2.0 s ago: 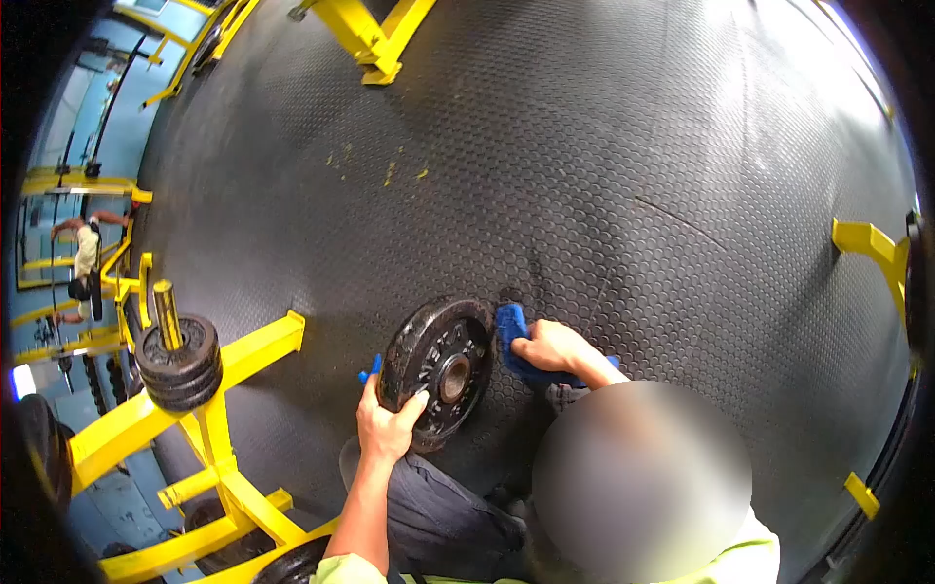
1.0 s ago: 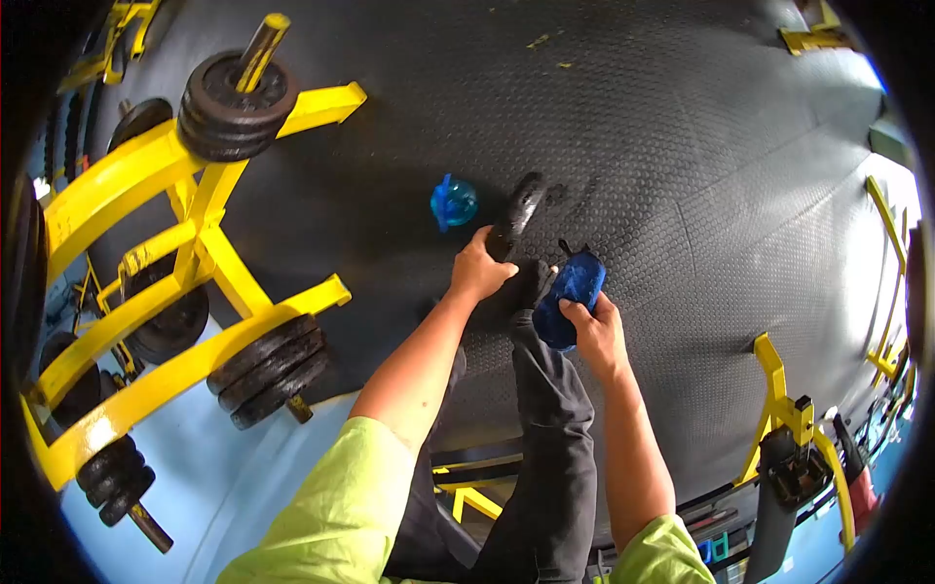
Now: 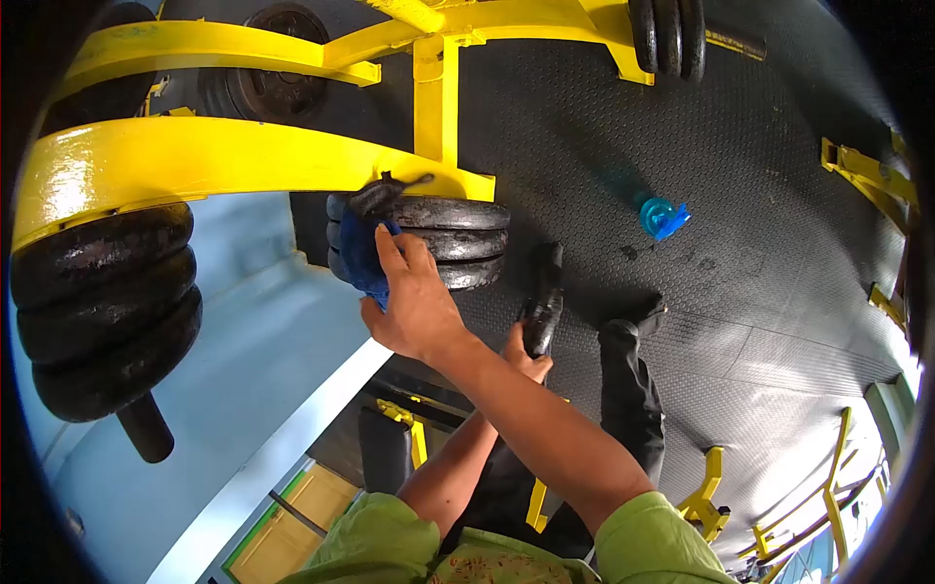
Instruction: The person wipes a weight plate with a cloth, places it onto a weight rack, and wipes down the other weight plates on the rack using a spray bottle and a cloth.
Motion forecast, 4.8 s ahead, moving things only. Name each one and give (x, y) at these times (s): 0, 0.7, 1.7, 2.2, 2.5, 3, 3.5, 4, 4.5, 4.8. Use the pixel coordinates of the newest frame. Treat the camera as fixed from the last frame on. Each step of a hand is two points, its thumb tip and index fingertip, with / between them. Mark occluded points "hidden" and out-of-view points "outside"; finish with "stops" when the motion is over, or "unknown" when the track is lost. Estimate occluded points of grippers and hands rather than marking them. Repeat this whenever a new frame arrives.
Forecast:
black weight plate: (542, 302) (588, 331) (646, 331) (642, 296) (636, 290) (617, 276) (687, 365) outside hidden hidden
blue cleaning cloth: (367, 251) (386, 260) stops
left hand: (545, 357)/(528, 325) (581, 373)/(585, 344) (629, 365)/(652, 345) (600, 298)/(621, 281) (609, 297)/(630, 287) (640, 277)/(649, 247) (645, 339)/(637, 320) (767, 491)/(764, 533) unknown
right hand: (370, 298)/(386, 233) (610, 382)/(603, 344) (659, 368)/(672, 343) (638, 329)/(646, 318) (621, 321)/(632, 308) (624, 315)/(621, 298) (669, 393)/(677, 385) unknown

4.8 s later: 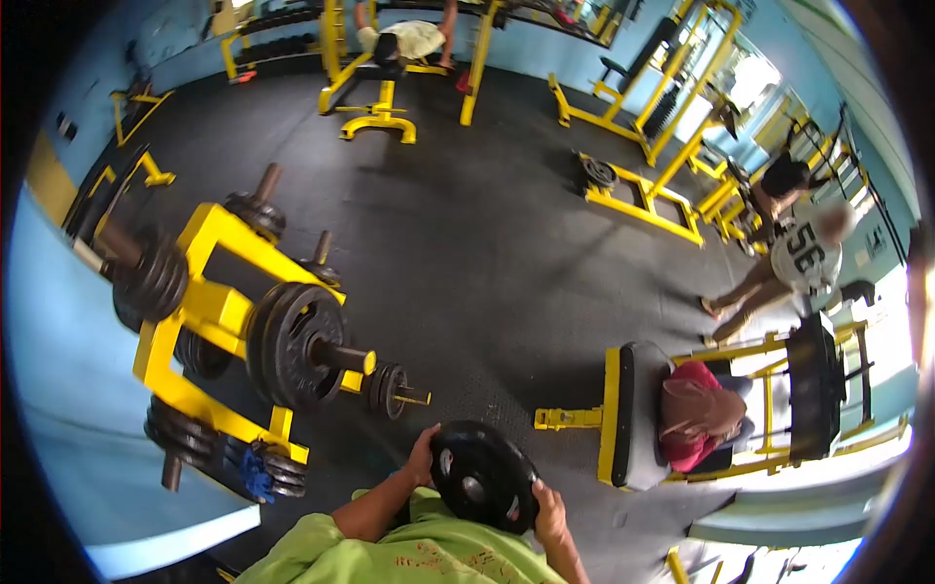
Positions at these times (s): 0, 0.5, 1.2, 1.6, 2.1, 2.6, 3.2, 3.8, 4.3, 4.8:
black weight plate: (484, 476) (523, 321) (426, 167) (365, 140) (324, 156) (285, 154) (281, 185) (266, 195) (267, 195) (278, 168)
left hand: (438, 425)/(461, 435) (462, 296)/(482, 304) (377, 181)/(395, 183) (321, 164)/(338, 162) (322, 193)/(322, 190) (294, 160)/(297, 161) (306, 172)/(302, 177) (304, 205)/(301, 217) (300, 201)/(289, 209) (318, 170)/(312, 175)
right hand: (539, 483)/(515, 501) (572, 306)/(556, 327) (457, 131)/(449, 154) (383, 107)/(380, 124) (305, 131)/(315, 145) (252, 159)/(267, 166) (243, 207)/(256, 216) (226, 192)/(236, 206) (231, 200)/(241, 204) (250, 172)/(250, 175)

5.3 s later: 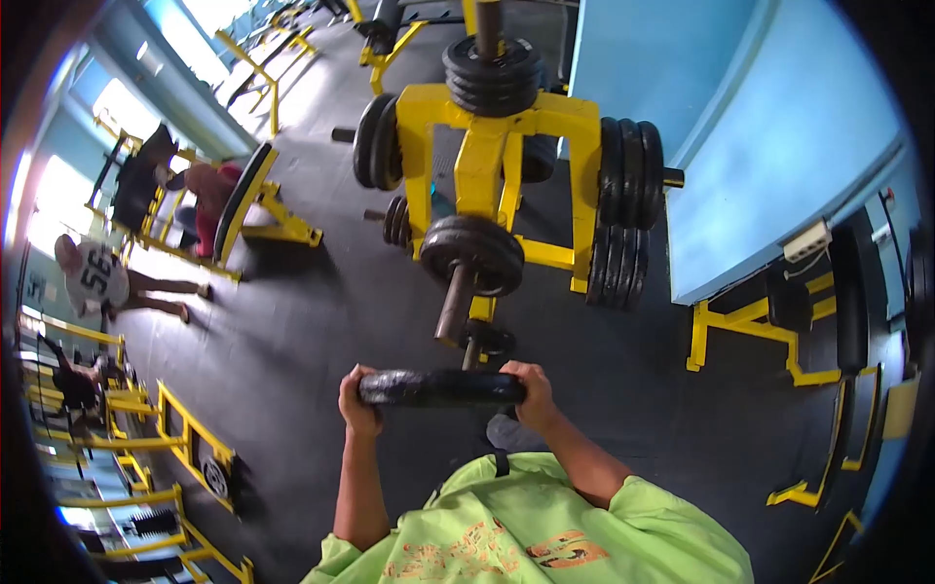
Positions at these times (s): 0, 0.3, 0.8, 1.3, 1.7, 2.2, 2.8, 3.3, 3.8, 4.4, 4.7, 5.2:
black weight plate: (441, 388) (495, 426) (648, 355) (694, 233) (682, 192) (661, 188) (656, 181) stops
left hand: (348, 371)/(373, 379) (406, 399)/(425, 409) (573, 329)/(587, 331) (641, 231)/(647, 237) (652, 206)/(653, 205) (646, 231)/(640, 226) (655, 218)/(630, 225) (657, 203)/(632, 215) (646, 316)/(620, 326) (465, 488)/(459, 485) (358, 500)/(363, 501) (242, 368)/(247, 371)
right hand: (508, 384)/(501, 380) (563, 413)/(559, 412) (705, 344)/(695, 349) (727, 193)/(714, 206) (686, 146)/(680, 162) (651, 134)/(655, 150) (642, 133)/(634, 137) (644, 130)/(629, 137) (697, 273)/(688, 263) (457, 473)/(449, 464) (302, 461)/(302, 450) (271, 309)/(283, 300)

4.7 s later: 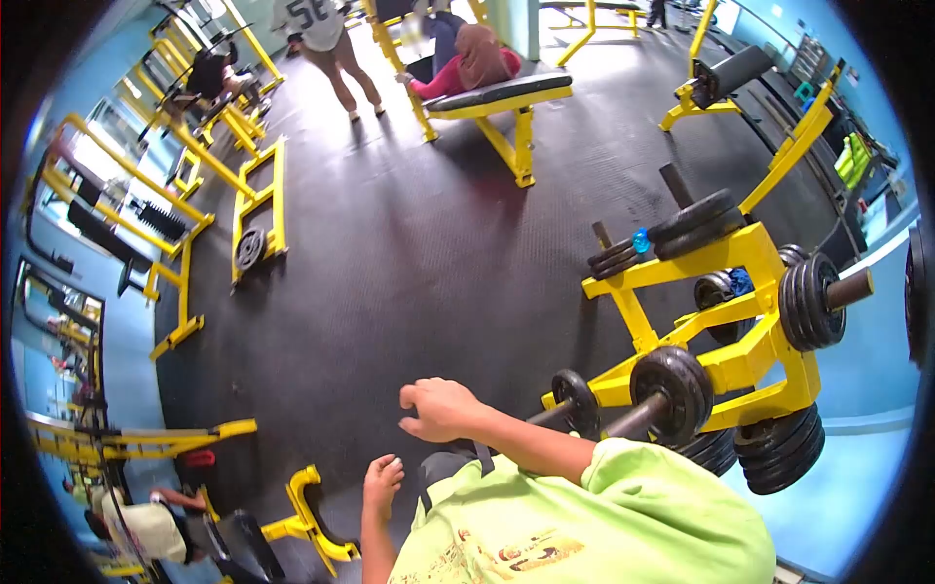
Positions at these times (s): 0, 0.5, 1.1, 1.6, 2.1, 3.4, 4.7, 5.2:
blue cleaning cloth: (739, 280) (739, 280) (739, 280) (739, 280) (739, 280) (739, 280) (739, 280) (742, 321)
blue spray bottle: (641, 241) (641, 241) (641, 241) (641, 241) (641, 241) (641, 241) (750, 236) (723, 231)
left hand: (397, 462)/(394, 458) (404, 254)/(403, 256) (529, 153)/(524, 156) (596, 95)/(590, 101) (681, 107)/(676, 112) (747, 212)/(747, 226) (784, 214)/(788, 226) (768, 243)/(769, 263)
right hand: (408, 422)/(411, 406) (495, 251)/(509, 252) (573, 144)/(583, 148) (634, 125)/(642, 132) (702, 158)/(707, 169) (699, 194)/(686, 197) (796, 213)/(788, 220) (758, 310)/(755, 325)

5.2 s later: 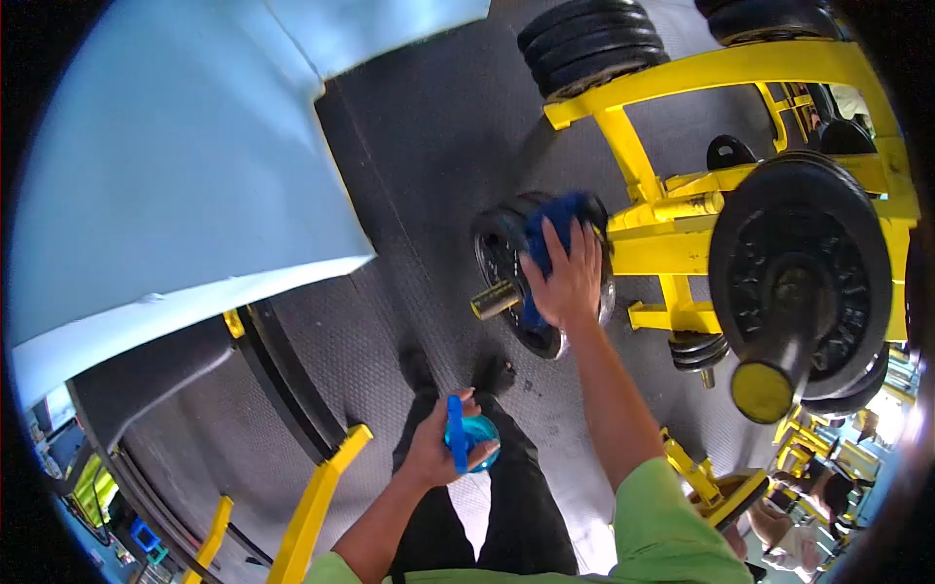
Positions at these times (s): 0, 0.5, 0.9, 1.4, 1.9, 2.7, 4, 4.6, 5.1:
blue cleaning cloth: (555, 241) (591, 339) (602, 310) (634, 310) (580, 346) (497, 255) (521, 302) (543, 338) (529, 340)
blue spray bottle: (470, 439) (474, 432) (463, 432) (489, 396) (485, 351) (489, 310) (453, 318) (448, 328) (426, 347)
left hand: (495, 453)/(465, 395) (479, 431)/(464, 379) (478, 422)/(464, 373) (489, 391)/(511, 351) (488, 373)/(495, 348) (451, 358)/(444, 323) (450, 356)/(445, 327) (469, 366)/(468, 338) (469, 382)/(476, 362)
right hand: (527, 260)/(551, 221) (567, 337)/(598, 327) (577, 326)/(605, 313) (620, 317)/(621, 299) (536, 352)/(559, 343) (477, 295)/(477, 266) (515, 338)/(514, 328) (522, 372)/(520, 351) (551, 353)/(544, 328)

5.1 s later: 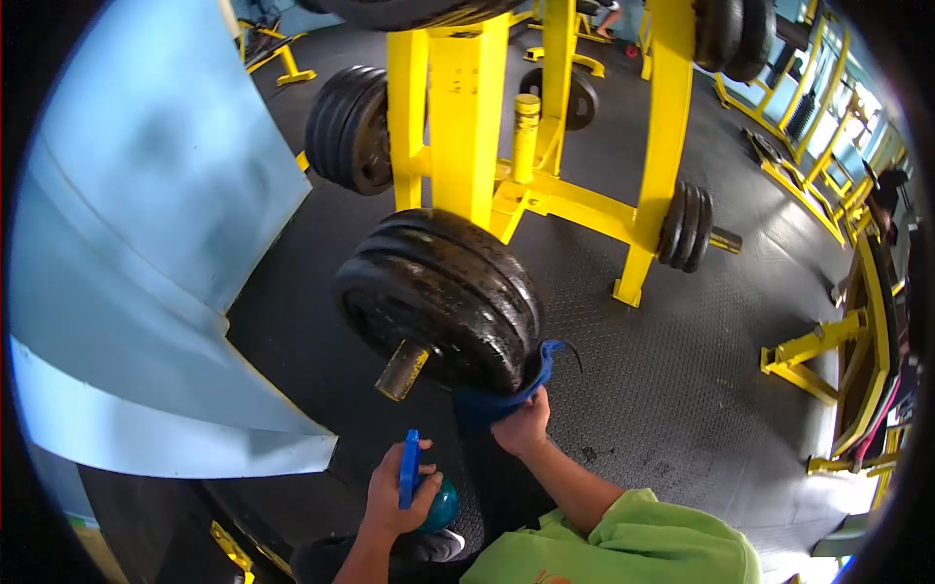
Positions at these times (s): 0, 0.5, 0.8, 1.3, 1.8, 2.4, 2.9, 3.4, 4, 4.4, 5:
blue cleaning cloth: (504, 394) (451, 353) (413, 322) (344, 262) (340, 282) (423, 342) (508, 396) (463, 314) (440, 250) (286, 65) outside
blue spray bottle: (424, 489) (414, 491) (400, 483) (365, 461) (337, 452) (308, 494) (337, 502) (337, 478) (319, 461) hidden hidden
left hand: (437, 479)/(425, 449) (423, 476)/(409, 449) (408, 470)/(396, 447) (370, 443)/(351, 414) (349, 439)/(331, 417) (311, 474)/(295, 461) (341, 480)/(312, 451) (340, 454)/(316, 431) (330, 437)/(310, 414) unknown
right hand: (529, 381)/(500, 365) (494, 341)/(471, 329) (548, 375)/(528, 374) (319, 274)/(359, 232) (321, 304)/(345, 284) (424, 390)/(426, 374) (528, 449)/(519, 429) (475, 331)/(481, 278) (428, 267)/(440, 237) (380, 2)/(382, 28) outside

